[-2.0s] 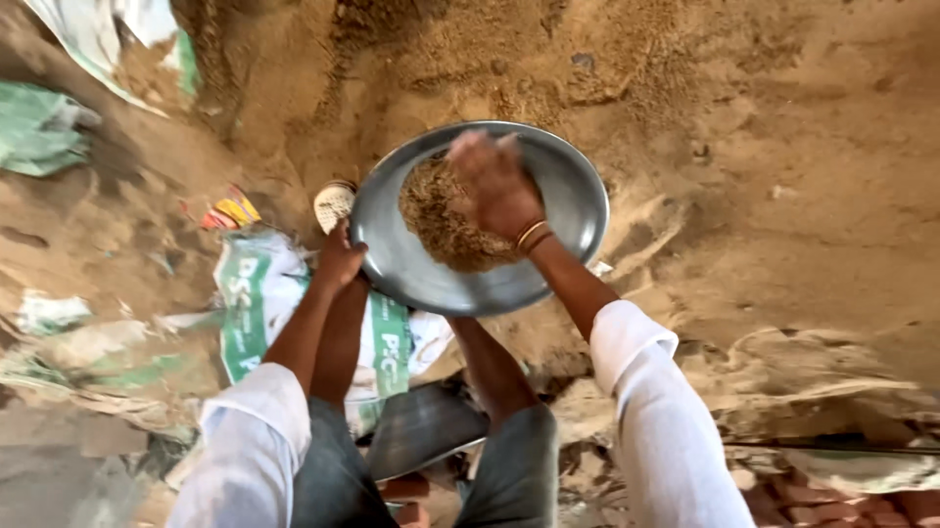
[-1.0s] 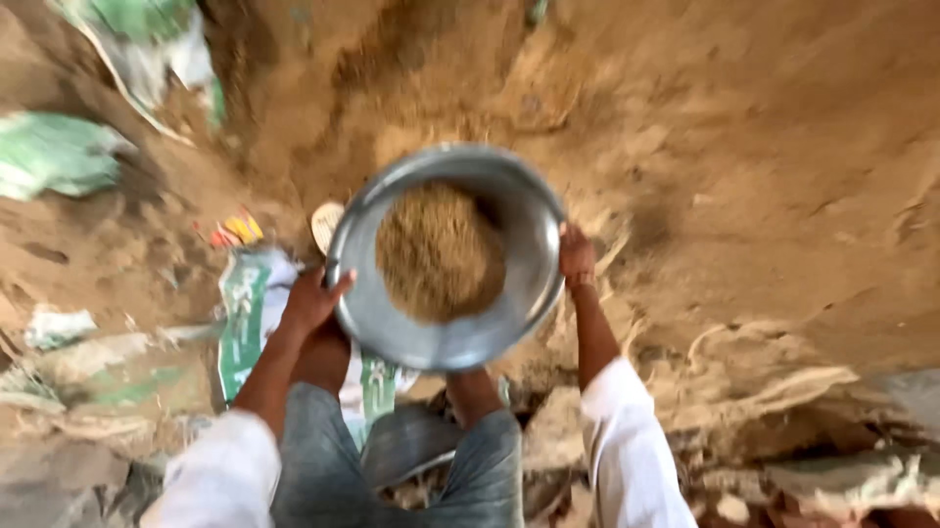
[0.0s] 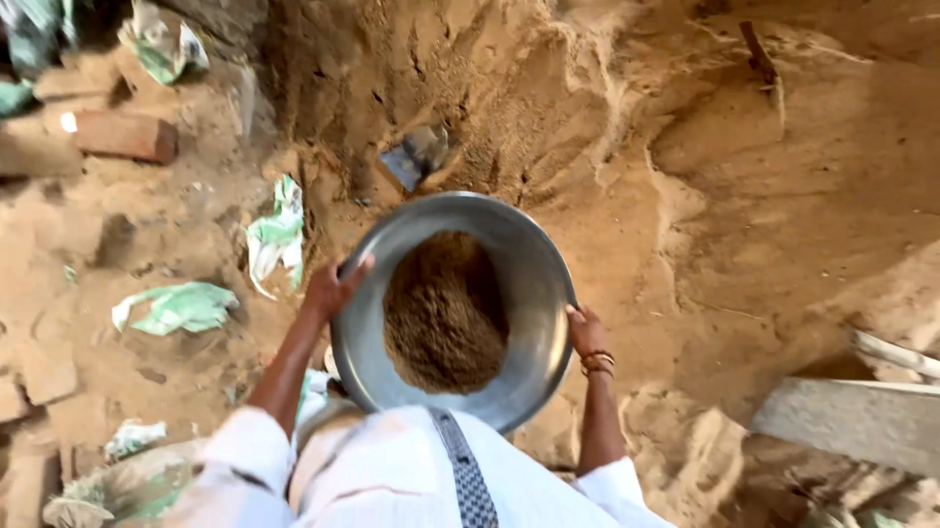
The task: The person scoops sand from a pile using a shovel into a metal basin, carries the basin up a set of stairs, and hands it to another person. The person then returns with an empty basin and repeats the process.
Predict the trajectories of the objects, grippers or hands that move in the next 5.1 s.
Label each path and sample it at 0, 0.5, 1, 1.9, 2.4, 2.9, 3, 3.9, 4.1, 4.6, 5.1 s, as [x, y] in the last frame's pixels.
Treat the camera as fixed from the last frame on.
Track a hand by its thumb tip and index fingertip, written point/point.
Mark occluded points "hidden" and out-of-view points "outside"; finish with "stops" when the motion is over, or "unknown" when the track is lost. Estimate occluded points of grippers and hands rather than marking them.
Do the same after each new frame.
metal basin filled with sand: [452, 315] [424, 282] [422, 228] [414, 207] [388, 221] [297, 219] [277, 225] outside outside outside outside
left hand: [371, 264]/[351, 266] [334, 222]/[314, 223] [339, 172]/[320, 179] [330, 150]/[324, 176] [275, 205]/[256, 217] [151, 253]/[150, 267] [127, 264]/[132, 280] outside outside outside outside
right hand: [570, 307]/[574, 309] [539, 271]/[543, 271] [530, 220]/[536, 225] [448, 109]/[470, 124] [389, 118]/[401, 103] [238, 85]/[265, 58] [204, 88]/[231, 56] outside outside outside outside

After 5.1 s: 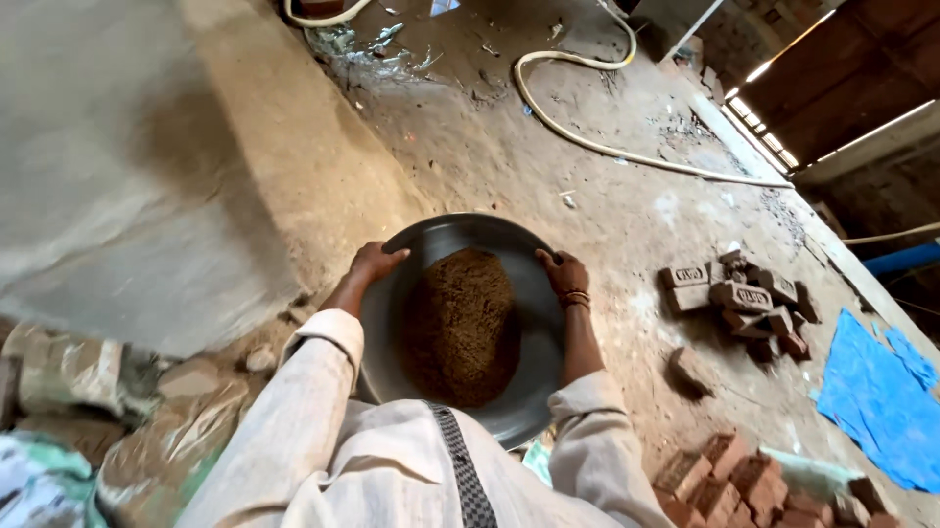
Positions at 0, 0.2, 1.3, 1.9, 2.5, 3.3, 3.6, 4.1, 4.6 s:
metal basin filled with sand: [463, 331] [464, 300] [410, 148] [346, 28] outside outside outside outside outside
left hand: [408, 256]/[392, 258] [410, 222]/[390, 219] [342, 97]/[321, 106] outside/[257, 5] outside outside outside outside outside
right hand: [536, 251]/[553, 272] [533, 223]/[546, 237] [446, 58]/[459, 72] outside outside outside outside outside outside

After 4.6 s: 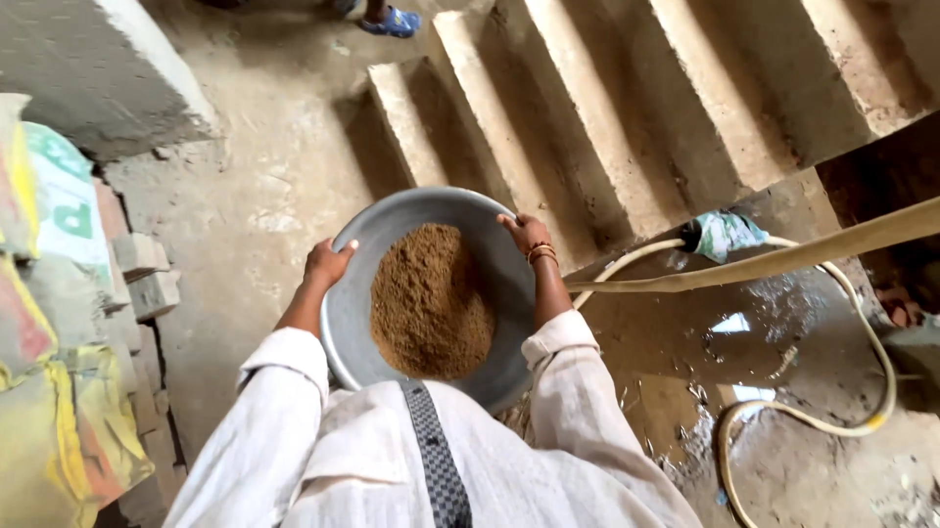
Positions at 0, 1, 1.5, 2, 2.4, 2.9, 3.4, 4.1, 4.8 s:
metal basin filled with sand: [430, 302] [527, 133] [567, 107] [582, 83] [626, 30] outside outside outside outside
left hand: [356, 245]/[336, 245] [493, 51]/[477, 38] [571, 35]/[558, 31] [596, 2]/outside outside outside outside outside outside
right hand: [498, 217]/[512, 228] [649, 99]/[651, 135] [675, 67]/[678, 100] [688, 57]/[685, 92] outside/[733, 36] outside outside outside outside

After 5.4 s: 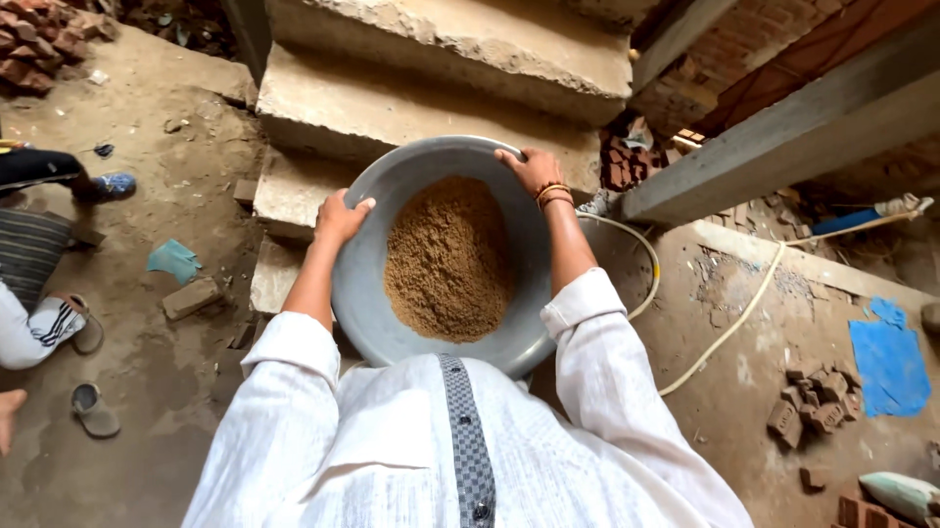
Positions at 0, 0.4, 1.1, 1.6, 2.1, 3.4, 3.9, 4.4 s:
metal basin filled with sand: [449, 260] [454, 229] [491, 143] [493, 98] outside outside outside outside
left hand: [374, 203]/[353, 193] [390, 163]/[374, 156] [440, 57]/[420, 52] [445, 8]/[427, 6] outside outside outside outside
right hand: [495, 154]/[518, 165] [509, 125]/[528, 138] [567, 44]/[577, 70] outside/[581, 30] outside outside outside outside

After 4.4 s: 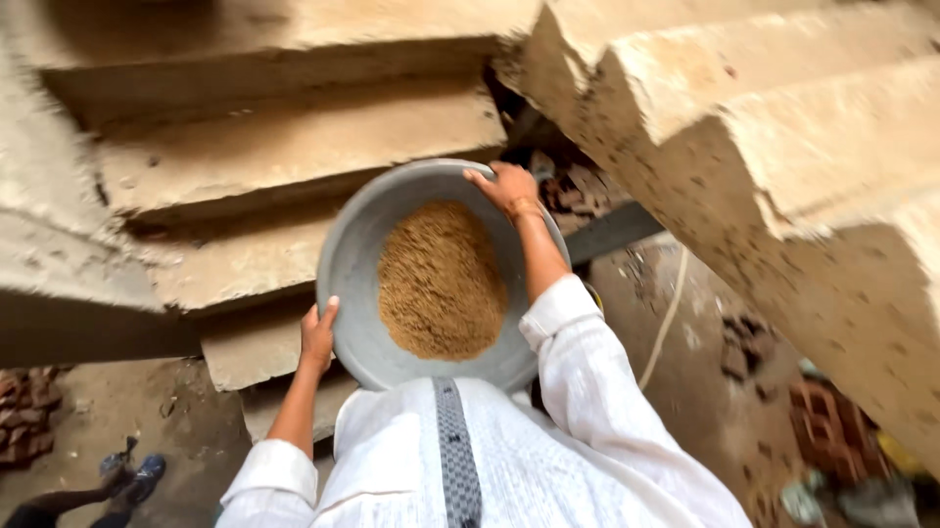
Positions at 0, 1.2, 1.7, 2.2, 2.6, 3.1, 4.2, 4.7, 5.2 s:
metal basin filled with sand: [438, 279] outside [684, 19] [712, 16] outside outside hidden hidden hidden
empty metal basin with cement residue: hidden outside outside outside outside outside [231, 99] [321, 156] [294, 211]
left hand: [336, 299]/[341, 297] outside outside [473, 77]/[462, 106] [313, 127]/[317, 162] [228, 15]/[212, 57] [220, 208]/[240, 212] [283, 258]/[293, 260] [231, 343]/[233, 384]
right hand: [463, 176]/[490, 180] outside [796, 28]/[798, 65] [784, 68]/[850, 41] [713, 37]/[722, 58] [668, 46]/[713, 8] outside [154, 17]/[187, 26] [63, 155]/[66, 121]

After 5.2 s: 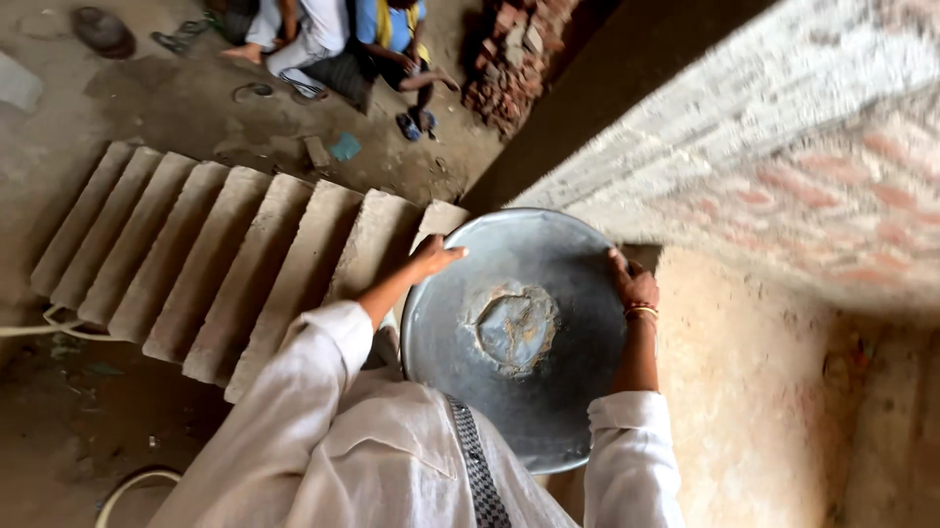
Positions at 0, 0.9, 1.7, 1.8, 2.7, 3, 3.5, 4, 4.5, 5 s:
empty metal basin with cement residue: [521, 337] [460, 223] [329, 145] [317, 146] [170, 208] [134, 207] [114, 178] [84, 174] [39, 185] [37, 177]
left hand: [467, 253]/[441, 235] [358, 194]/[347, 203] [224, 199]/[225, 218] [214, 201]/[215, 215] [105, 280]/[115, 288] [77, 271]/[86, 286] [28, 213]/[35, 232] [12, 219]/[26, 234] outside/[11, 262] outside
right hand: [609, 253]/[627, 262] [475, 102]/[496, 94] [276, 17]/outside [259, 20]/outside [66, 114]/[69, 82] [38, 122]/[40, 98] [53, 82]/[61, 58] [10, 85]/[10, 58] outside outside

